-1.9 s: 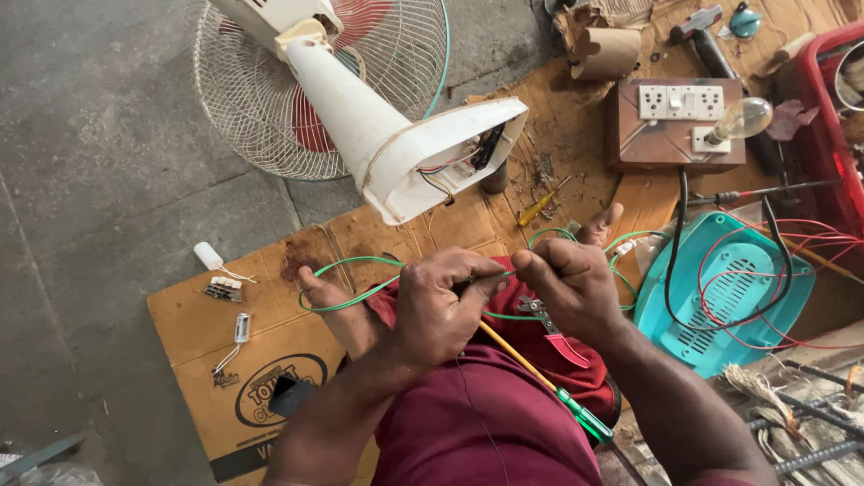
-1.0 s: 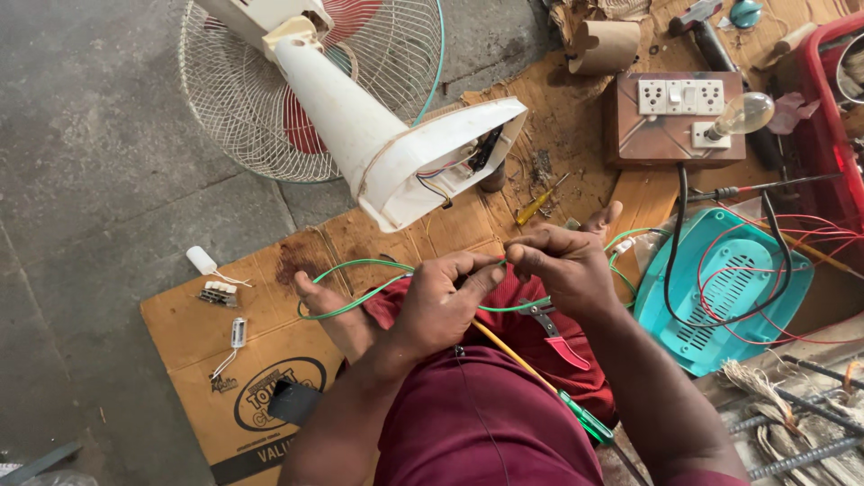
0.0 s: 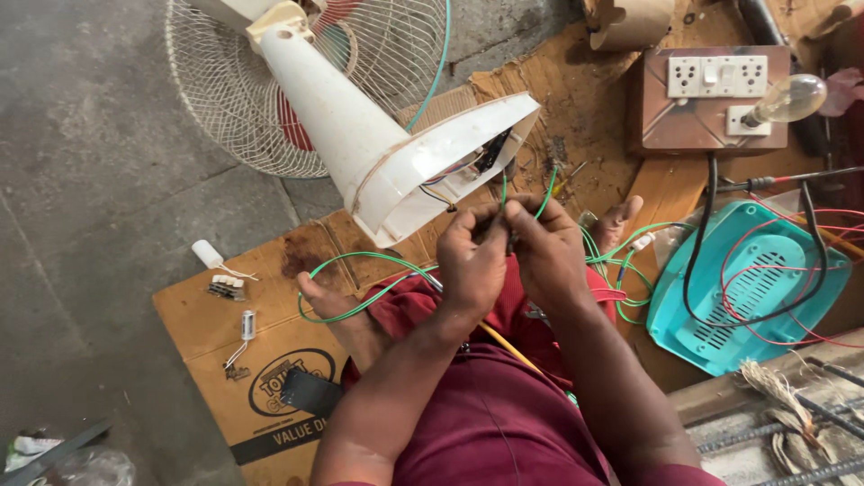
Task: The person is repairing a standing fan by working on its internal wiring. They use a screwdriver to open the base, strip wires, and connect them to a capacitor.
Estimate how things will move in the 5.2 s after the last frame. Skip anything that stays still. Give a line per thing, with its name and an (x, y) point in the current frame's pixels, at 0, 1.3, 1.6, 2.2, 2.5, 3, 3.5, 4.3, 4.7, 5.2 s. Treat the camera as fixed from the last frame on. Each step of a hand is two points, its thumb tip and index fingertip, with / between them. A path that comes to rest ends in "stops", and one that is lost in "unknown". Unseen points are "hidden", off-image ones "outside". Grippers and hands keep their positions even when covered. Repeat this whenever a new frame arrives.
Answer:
green power cord: (502, 243) (487, 258) (484, 257) (484, 252) (491, 241) (483, 255) (461, 255) stops
left hand: (506, 215)/(505, 209) (475, 155)/(483, 165) (473, 154)/(481, 165) (478, 150)/(474, 158) (484, 151)/(485, 163) (481, 159)/(489, 151) (477, 158)/(482, 157) (478, 155)/(478, 145) (485, 154)/(488, 143) (479, 151)/(476, 144)
right hand: (516, 214)/(510, 201) (509, 176)/(506, 169) (508, 174)/(505, 167) (504, 168)/(501, 159) (508, 171)/(505, 162) (499, 205)/(493, 181) (512, 209)/(497, 190) (502, 153)/(501, 158) (504, 155)/(499, 157) (506, 144)/(505, 149)

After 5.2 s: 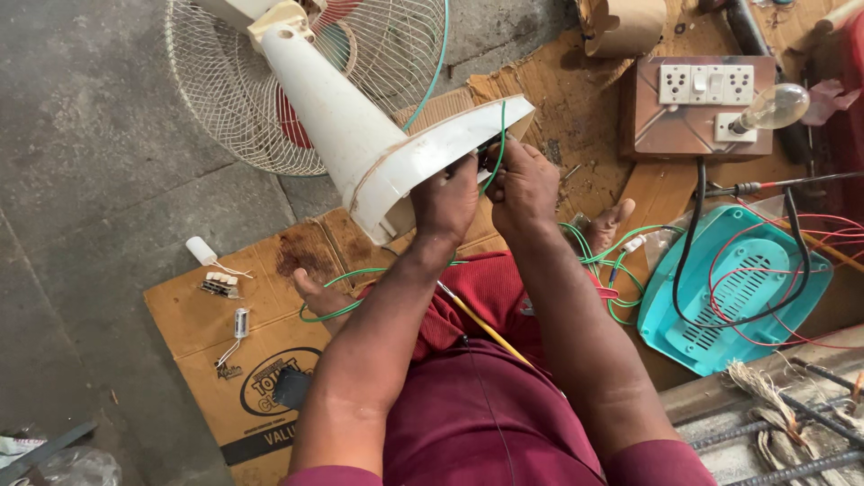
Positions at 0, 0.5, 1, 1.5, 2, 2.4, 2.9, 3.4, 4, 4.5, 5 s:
green power cord: (455, 257) (454, 260) (452, 249) (447, 256) (466, 252) (487, 258) (479, 250) (488, 245) (513, 229) (496, 244) (475, 240)
left hand: (473, 150)/(470, 143) (475, 153)/(469, 142) (477, 148)/(480, 150) (476, 148)/(478, 146) (437, 234)/(439, 218) (412, 229)/(419, 218) (414, 231)/(422, 220) (416, 233)/(425, 222) (416, 228)/(427, 217) stops
right hand: (500, 143)/(499, 148) (498, 154)/(492, 148) (505, 152)/(494, 145) (502, 144)/(493, 146) (498, 143)/(493, 138) (474, 173)/(476, 169) (501, 145)/(492, 151) (502, 137)/(506, 147) (491, 154)/(503, 144) (523, 139)/(510, 154) (506, 134)/(494, 141)

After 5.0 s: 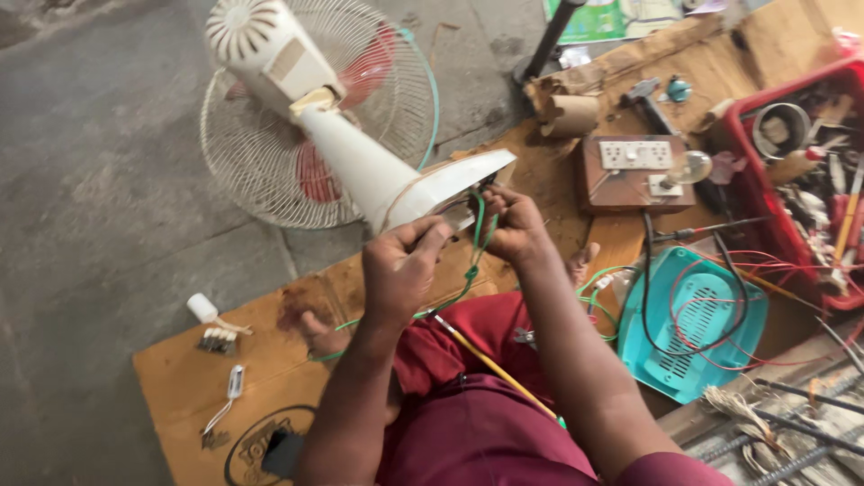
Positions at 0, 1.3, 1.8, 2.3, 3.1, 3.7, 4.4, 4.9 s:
green power cord: (471, 273) (495, 271) (478, 275) (473, 271) (477, 272) (466, 273) (466, 275) (471, 280)

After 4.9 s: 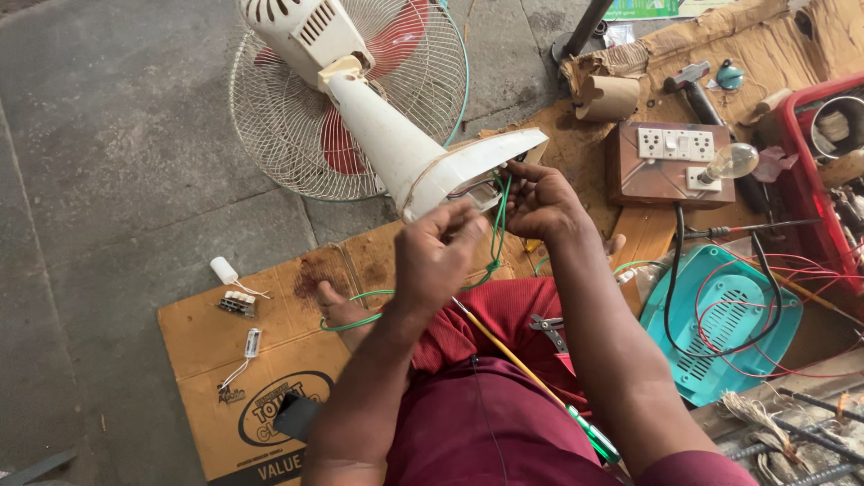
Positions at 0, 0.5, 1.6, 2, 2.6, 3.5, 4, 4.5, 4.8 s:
green power cord: (491, 266) (486, 236) (437, 249) (446, 253) (490, 250) (494, 253) (505, 246) (481, 252) (464, 262)
red-handled wire stripper: (552, 333) (552, 333) (592, 337) (566, 345) (516, 284) (514, 280) (524, 273) (563, 239) (556, 308)
left hand: (478, 222)/(470, 204) (499, 232)/(496, 215) (364, 238)/(362, 221) (426, 224)/(432, 214) (483, 263)/(491, 258) (492, 264)/(500, 256) (504, 260)/(504, 251) (493, 246)/(452, 272) (445, 279)/(443, 264)
right hand: (512, 162)/(508, 167) (555, 308)/(564, 302) (582, 345)/(573, 332) (569, 363)/(553, 317) (493, 312)/(511, 242) (514, 298)/(515, 247) (522, 295)/(518, 255) (539, 289)/(548, 249) (552, 343)/(568, 291)

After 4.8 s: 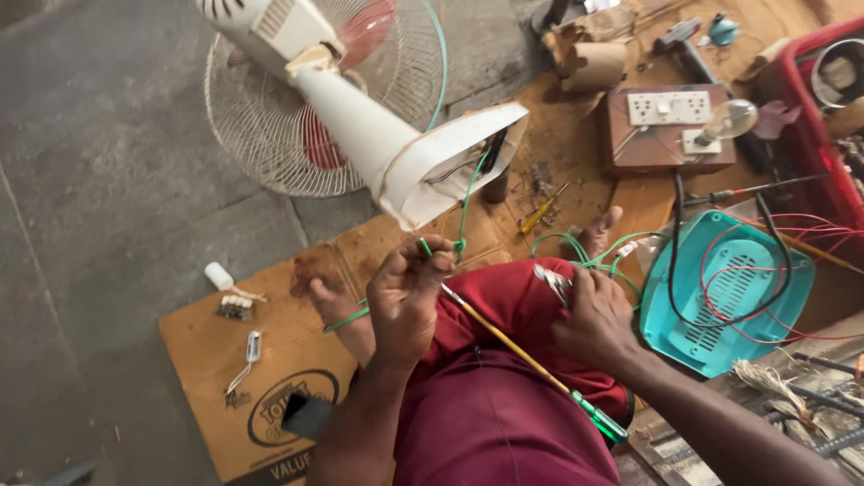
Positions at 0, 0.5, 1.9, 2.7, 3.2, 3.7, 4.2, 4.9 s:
green power cord: (459, 246) (452, 261) (477, 240) (478, 240) (475, 241) (477, 234) (482, 233) (485, 228)
red-handled wire stripper: (559, 286) (592, 303) stops
thin yellow wire: (441, 189) (441, 189) (465, 229) (466, 229) (466, 231) (465, 230) (471, 226) (475, 233)
left hand: (440, 264)/(437, 249) (444, 288)/(446, 278) (478, 285)/(482, 280) (482, 284)/(487, 280) (480, 283)/(487, 278) (480, 275)/(485, 271) (487, 269)/(490, 264) (492, 266)/(492, 268)
right hand: (556, 321)/(572, 268) (469, 247)/(457, 236) (495, 285)/(488, 281) (496, 289)/(488, 283) (499, 285)/(494, 282) (496, 273)/(488, 277) (514, 278)/(511, 258) (506, 266)/(502, 271)

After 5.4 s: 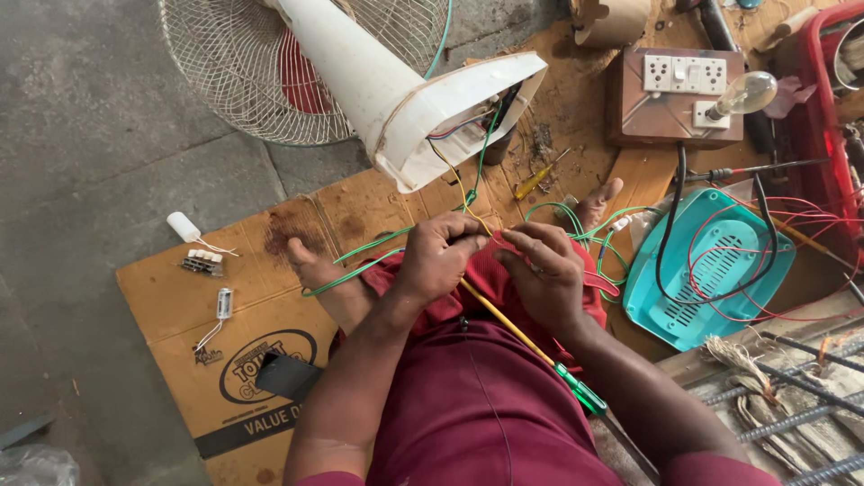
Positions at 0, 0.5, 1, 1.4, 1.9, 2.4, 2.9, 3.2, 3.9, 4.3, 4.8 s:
thin yellow wire: (462, 190) (465, 185) (464, 188) (465, 186) (465, 189) (464, 187) (461, 188) (464, 186) (462, 185) (462, 187) (499, 190)
right hand: (498, 255)/(506, 233) (507, 236)/(497, 232) (498, 245)/(502, 232) (505, 234)/(496, 240) (497, 250)/(504, 234) (507, 256)/(514, 228) (513, 241)/(499, 243) (504, 251)/(512, 236) (501, 246)/(507, 235) (498, 269)/(510, 229) (536, 231)/(531, 235)

